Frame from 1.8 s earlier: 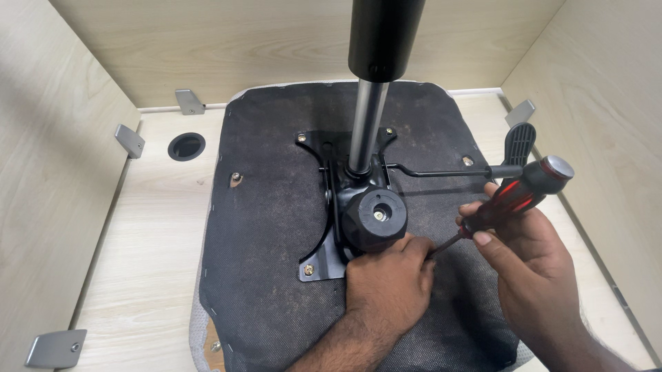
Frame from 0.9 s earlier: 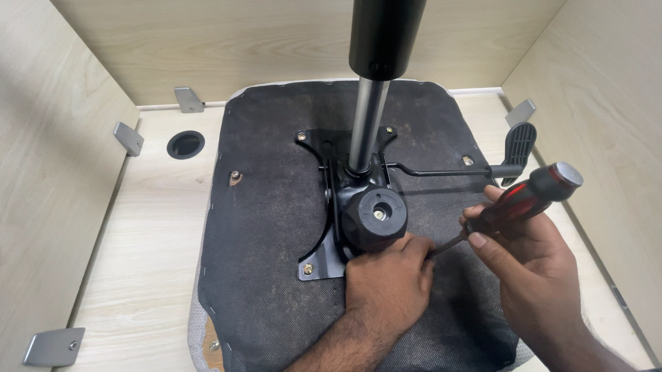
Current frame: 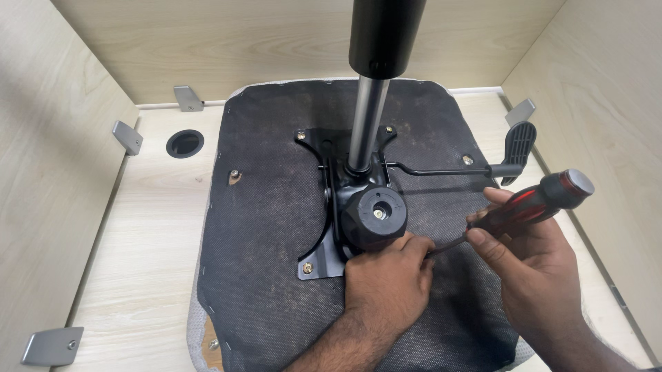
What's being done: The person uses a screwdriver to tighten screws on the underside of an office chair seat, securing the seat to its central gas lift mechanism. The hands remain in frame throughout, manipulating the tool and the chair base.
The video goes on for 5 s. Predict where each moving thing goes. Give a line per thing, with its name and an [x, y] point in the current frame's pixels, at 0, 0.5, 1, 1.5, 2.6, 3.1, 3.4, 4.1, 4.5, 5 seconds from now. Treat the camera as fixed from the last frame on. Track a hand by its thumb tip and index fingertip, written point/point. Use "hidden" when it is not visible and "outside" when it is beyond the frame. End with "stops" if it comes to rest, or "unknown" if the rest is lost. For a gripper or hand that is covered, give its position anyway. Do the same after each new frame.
red and black screwdriver: [513, 213] [510, 208] [513, 219] [515, 209] [504, 200] [495, 197] [505, 203] [506, 199] [509, 198] [513, 201]
left hand: [432, 266]/[423, 248] [432, 267]/[422, 247] [431, 266]/[422, 249] [432, 267]/[421, 251] [436, 260]/[432, 243] [440, 259]/[436, 243] [433, 261]/[431, 245] [444, 258]/[427, 247] [448, 258]/[432, 246] [447, 259]/[435, 247]
right hand: [478, 239]/[490, 197] [484, 238]/[500, 191] [471, 244]/[486, 208] [489, 238]/[505, 185] [480, 231]/[492, 183] [470, 229]/[484, 181] [478, 233]/[489, 194] [473, 230]/[506, 166] [484, 227]/[517, 163] [496, 233]/[529, 175]

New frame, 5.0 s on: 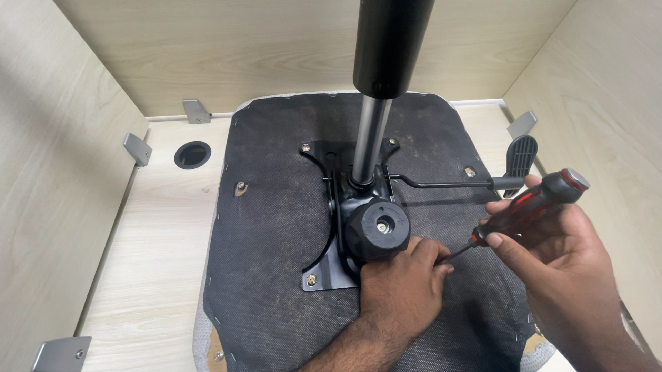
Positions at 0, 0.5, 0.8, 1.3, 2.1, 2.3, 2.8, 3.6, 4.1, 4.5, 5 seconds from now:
red and black screwdriver: [517, 213] [515, 210] [520, 215] [517, 214] [507, 207] [506, 205] [499, 204] [496, 208] [503, 207] stops
left hand: [452, 270]/[440, 258] [445, 272]/[434, 260] [440, 275]/[429, 259] [432, 283]/[422, 262] [432, 285]/[421, 272] [432, 281]/[422, 270] [433, 280]/[419, 265] [432, 285]/[419, 266] [435, 280]/[423, 261] stops
right hand: [500, 244]/[532, 187] [497, 235]/[521, 185] [507, 238]/[530, 175] [509, 237]/[529, 171] [506, 228]/[558, 153] [496, 225]/[554, 155] [515, 221]/[547, 154] [485, 226]/[548, 165] [503, 222]/[549, 161] [507, 215]/[550, 161] [500, 206]/[554, 157]

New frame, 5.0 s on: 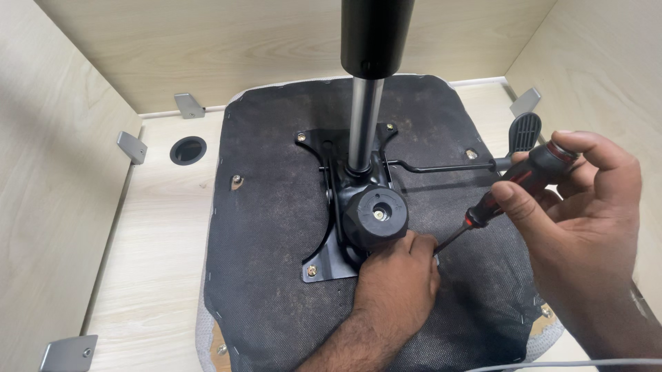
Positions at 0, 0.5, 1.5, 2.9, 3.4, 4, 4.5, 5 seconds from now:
left hand: [435, 262]/[426, 247] [438, 261]/[427, 244] [434, 263]/[425, 247] [432, 268]/[419, 249] [443, 284]/[426, 255] [462, 266]/[438, 252] [462, 264]/[439, 250] [430, 286]/[416, 252]
right hand: [503, 188]/[559, 134] [513, 191]/[562, 135] [498, 205]/[545, 151] [499, 197]/[549, 136] [497, 201]/[546, 141] [502, 203]/[547, 141] [516, 198]/[566, 138] [516, 200]/[562, 139]

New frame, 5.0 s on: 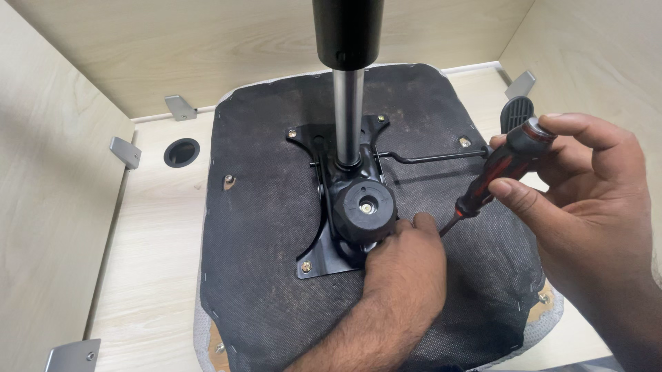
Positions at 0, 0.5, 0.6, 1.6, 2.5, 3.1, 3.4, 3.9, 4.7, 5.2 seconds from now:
red and black screwdriver: [494, 176] [494, 177] [496, 177] [500, 189] [491, 193] [488, 195] [490, 201] [484, 193] [477, 191] [474, 192]
left hand: [426, 276]/[411, 243] [429, 265]/[425, 235] [428, 267]/[426, 233] [425, 275]/[421, 225] [423, 256]/[410, 246] [428, 262]/[414, 245] [429, 259]/[415, 240] [429, 257]/[418, 231] [428, 256]/[416, 235] [427, 250]/[418, 236]
right hand: [503, 185]/[546, 121] [504, 185]/[546, 122] [505, 185]/[550, 122] [510, 196]/[556, 129] [504, 212]/[539, 148] [503, 210]/[535, 146] [507, 215]/[548, 152] [500, 211]/[531, 145] [497, 206]/[527, 149] [491, 203]/[516, 150]

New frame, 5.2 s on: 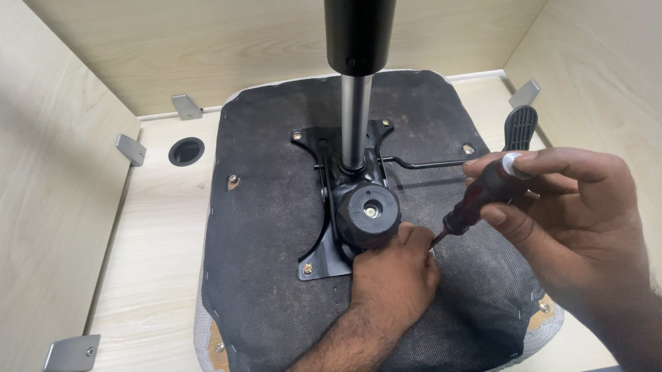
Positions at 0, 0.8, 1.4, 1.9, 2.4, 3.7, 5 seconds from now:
red and black screwdriver: [478, 200] [482, 197] [486, 196] [479, 196] [497, 199] [467, 206] [472, 196]
right hand: [494, 212]/[520, 160] [507, 200]/[534, 150] [502, 206]/[534, 150] [477, 209]/[528, 149] [514, 207]/[543, 150] [471, 235]/[487, 181] [491, 213]/[501, 155]

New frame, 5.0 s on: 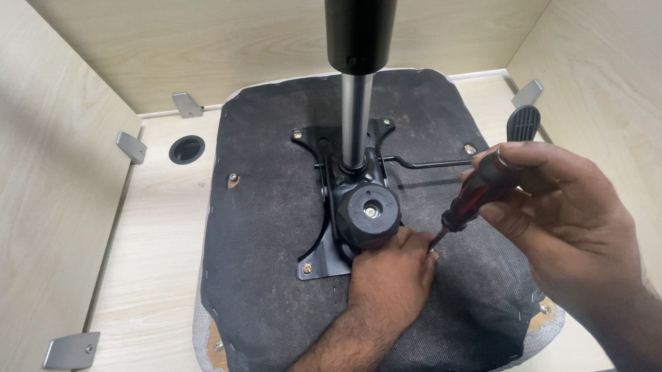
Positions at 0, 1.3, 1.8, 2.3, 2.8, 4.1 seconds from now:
right hand: [493, 214]/[504, 156] [466, 231]/[491, 164] [509, 209]/[514, 158] [509, 205]/[524, 151] [489, 207]/[526, 151] [506, 202]/[541, 151]

